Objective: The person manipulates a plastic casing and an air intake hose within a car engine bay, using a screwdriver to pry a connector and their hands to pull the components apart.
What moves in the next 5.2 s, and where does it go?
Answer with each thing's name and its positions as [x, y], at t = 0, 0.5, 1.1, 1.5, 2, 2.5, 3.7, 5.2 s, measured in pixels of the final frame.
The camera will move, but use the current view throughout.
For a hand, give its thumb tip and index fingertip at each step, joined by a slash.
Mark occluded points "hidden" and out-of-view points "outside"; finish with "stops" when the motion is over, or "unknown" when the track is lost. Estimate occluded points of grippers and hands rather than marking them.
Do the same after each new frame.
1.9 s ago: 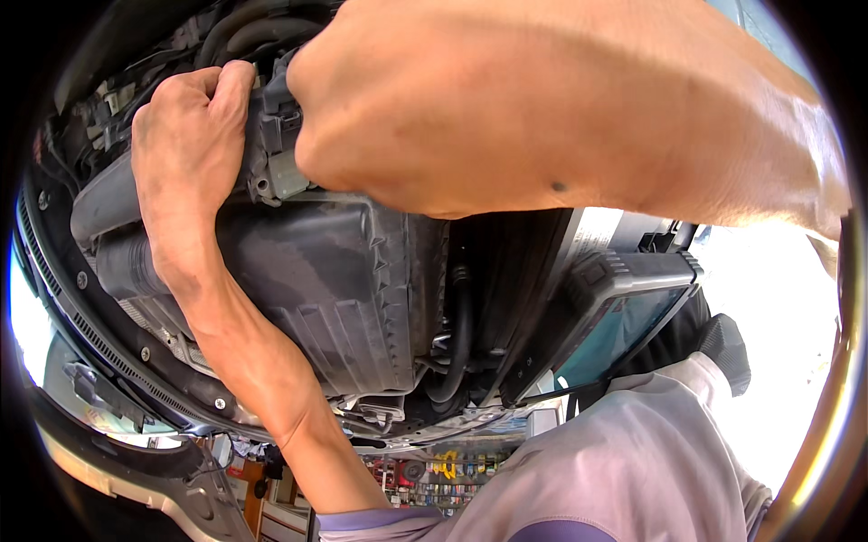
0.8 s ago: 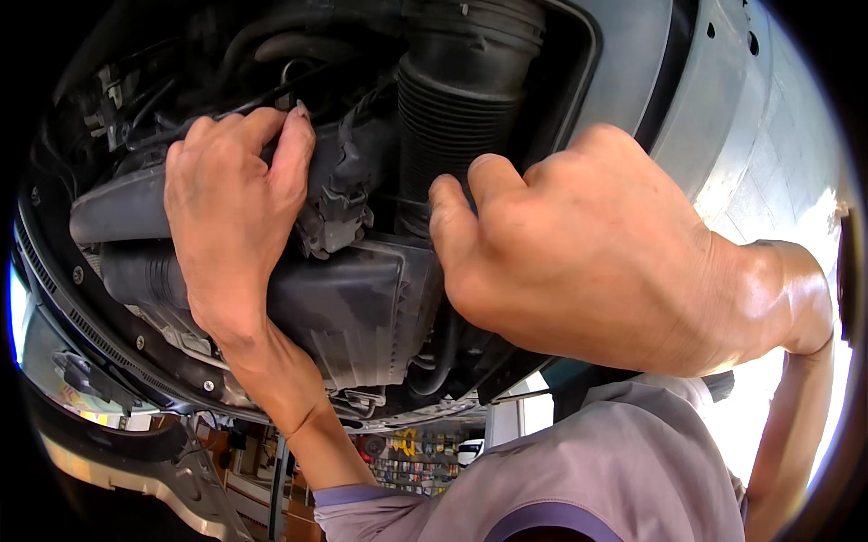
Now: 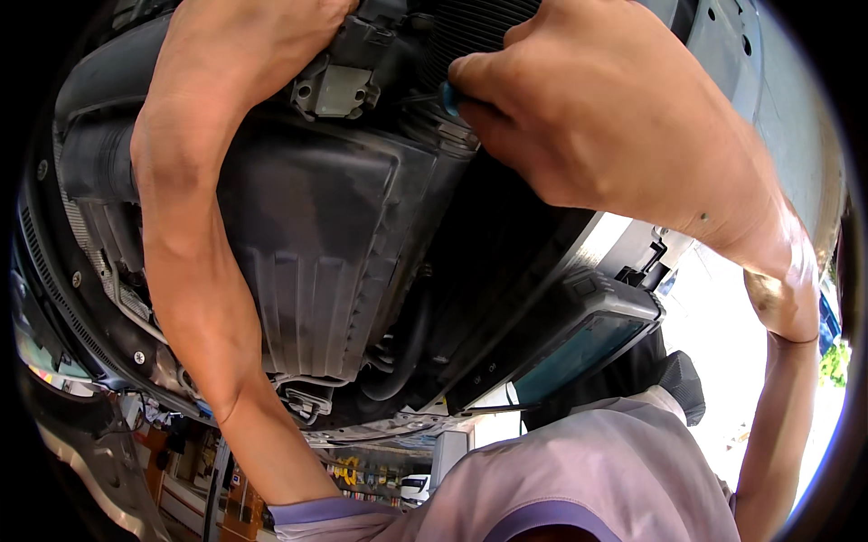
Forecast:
blue-handled flathead screwdriver: [449, 99] hidden hidden hidden [496, 144] hidden hidden [463, 152]
left hand: outside/[292, 12] outside outside [268, 10]/outside outside outside outside outside/[266, 8]
right hand: [549, 145]/[567, 120] [519, 152]/[538, 133] [533, 180]/[547, 166] [543, 185]/[558, 173] [551, 199]/[564, 186] [475, 219]/[489, 204] [533, 198]/[546, 185] [493, 194]/[485, 164]

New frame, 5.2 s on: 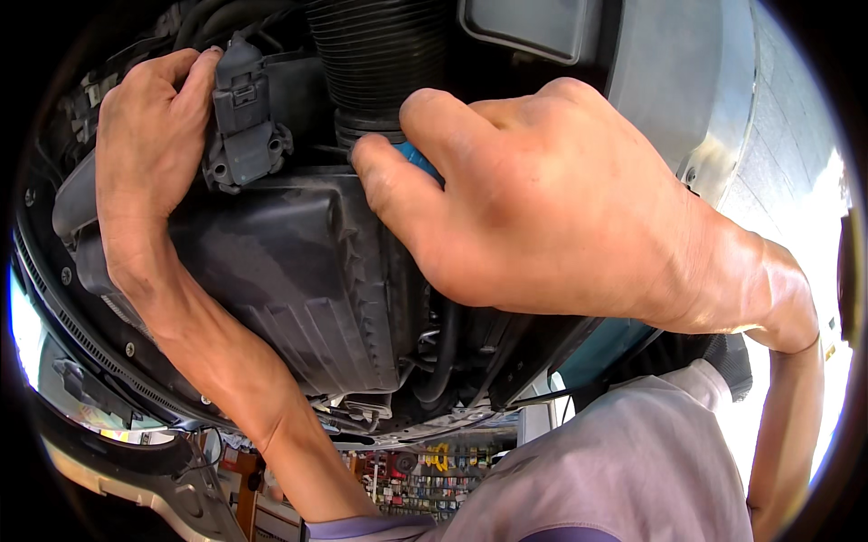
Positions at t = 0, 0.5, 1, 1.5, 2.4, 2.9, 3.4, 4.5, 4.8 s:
blue-handled flathead screwdriver: [410, 156] [418, 152] [400, 160] [393, 148] [380, 123] hidden hidden [372, 134] hidden
left hand: [207, 49]/[188, 83] [206, 47]/[186, 84] [208, 49]/[190, 85] [213, 47]/[194, 81] [218, 46]/[197, 74] [210, 53]/[195, 72] [217, 50]/[199, 85] [216, 91]/[214, 96] [219, 98]/[214, 100]
right hand: [460, 190]/[437, 162] [451, 180]/[432, 160] [444, 196]/[430, 175] [420, 198]/[412, 191] [411, 188]/[426, 171] [403, 190]/[412, 174] [379, 191]/[388, 163] [484, 146]/[439, 93] unknown

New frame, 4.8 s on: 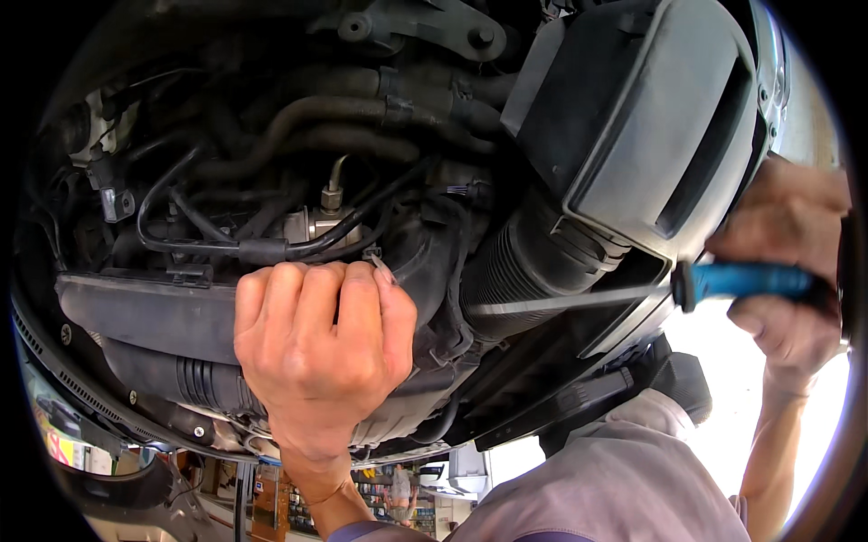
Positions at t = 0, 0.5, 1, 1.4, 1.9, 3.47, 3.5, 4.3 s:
blue-handled flathead screwdriver: [692, 285] [573, 80] [499, 63] [453, 157] [461, 166] [438, 131] [437, 132] [446, 142]
right hand: [681, 308]/[672, 256] [643, 221]/[641, 173] [603, 186]/[597, 134] [542, 141]/[529, 89] [555, 151]/[542, 98] [477, 121]/[466, 78] [472, 120]/[462, 78] [450, 124]/[442, 82]

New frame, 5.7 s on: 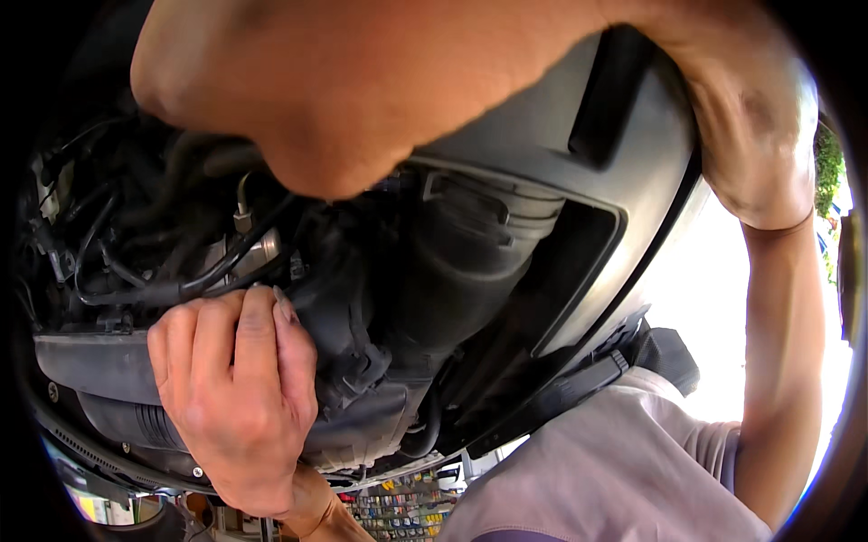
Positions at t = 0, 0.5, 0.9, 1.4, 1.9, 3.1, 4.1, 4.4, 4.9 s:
blue-handled flathead screwdriver: hidden [343, 170] [308, 147] [298, 169] [724, 251] [610, 339] [599, 358] stops
left hand: [275, 307]/[263, 289] [291, 300]/[277, 294] [259, 298]/[252, 298] [284, 278]/[271, 298] [293, 270]/[278, 290] [238, 239]/[234, 230] [282, 268]/[269, 278] [280, 308]/[231, 284] [345, 424]/[215, 303]
right hand: [630, 158]/[621, 111] [580, 158]/[571, 100] [300, 129]/[282, 77] [328, 76]/[294, 27] [714, 263]/[702, 222] [613, 337]/[625, 321] [412, 308]/[376, 248] [320, 397]/[318, 332] [339, 460]/[309, 372]

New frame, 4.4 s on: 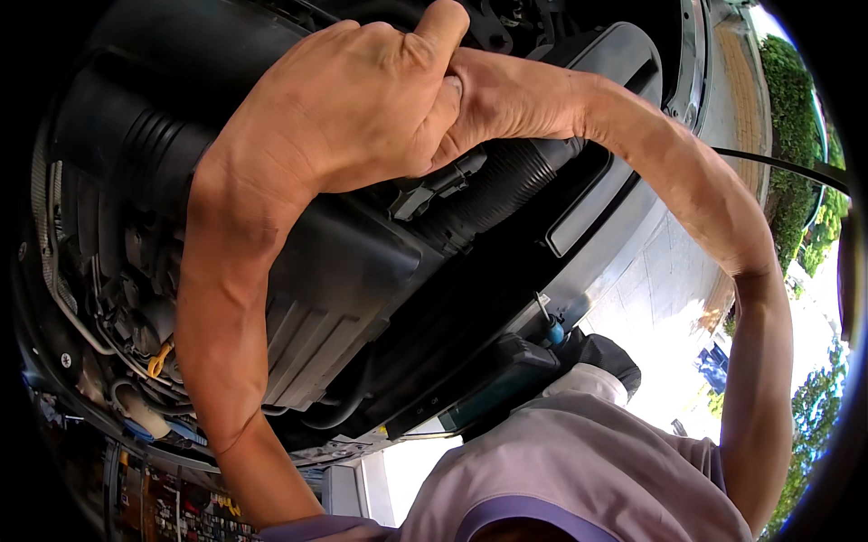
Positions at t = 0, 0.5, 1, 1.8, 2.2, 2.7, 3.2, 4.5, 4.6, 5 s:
left hand: [457, 78]/[427, 52] [531, 99]/[426, 45] [500, 100]/[438, 47] [438, 95]/[406, 84] [491, 100]/[402, 99] [475, 88]/[372, 65] [465, 35]/[385, 51] [413, 306]/[411, 228] [418, 302]/[410, 220] [428, 283]/[388, 224]
right hand: [406, 163]/[400, 146] [408, 209]/[375, 167] [405, 198]/[365, 163] [388, 179]/[356, 133] [396, 119]/[376, 97] [370, 179]/[340, 131] [376, 177]/[347, 132] [382, 177]/[359, 142] [380, 173]/[356, 141] [328, 168]/[313, 140]

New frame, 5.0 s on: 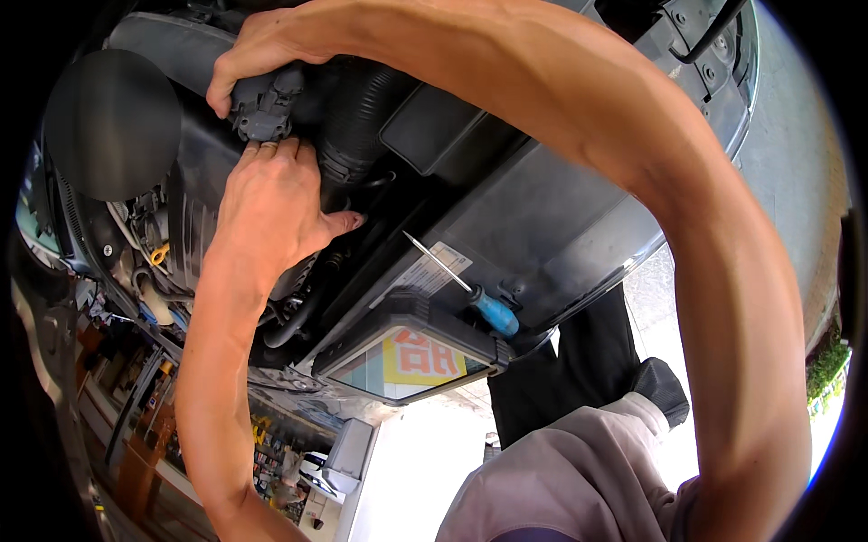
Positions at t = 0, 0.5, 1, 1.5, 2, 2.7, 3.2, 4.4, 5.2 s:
left hand: [341, 217]/[301, 156] [348, 191]/[319, 130] [373, 185]/[316, 148] [373, 171]/[323, 137] [364, 194]/[319, 139] [359, 199]/[317, 131] [362, 200]/[320, 140] [362, 210]/[333, 141] [350, 189]/[336, 142]
right hand: [217, 112]/[245, 93] [227, 117]/[255, 96] [222, 74]/[235, 99] [232, 71]/[245, 92] [229, 80]/[252, 100] [233, 117]/[260, 98] [230, 121]/[265, 102] [236, 118]/[273, 97] [245, 112]/[283, 89]

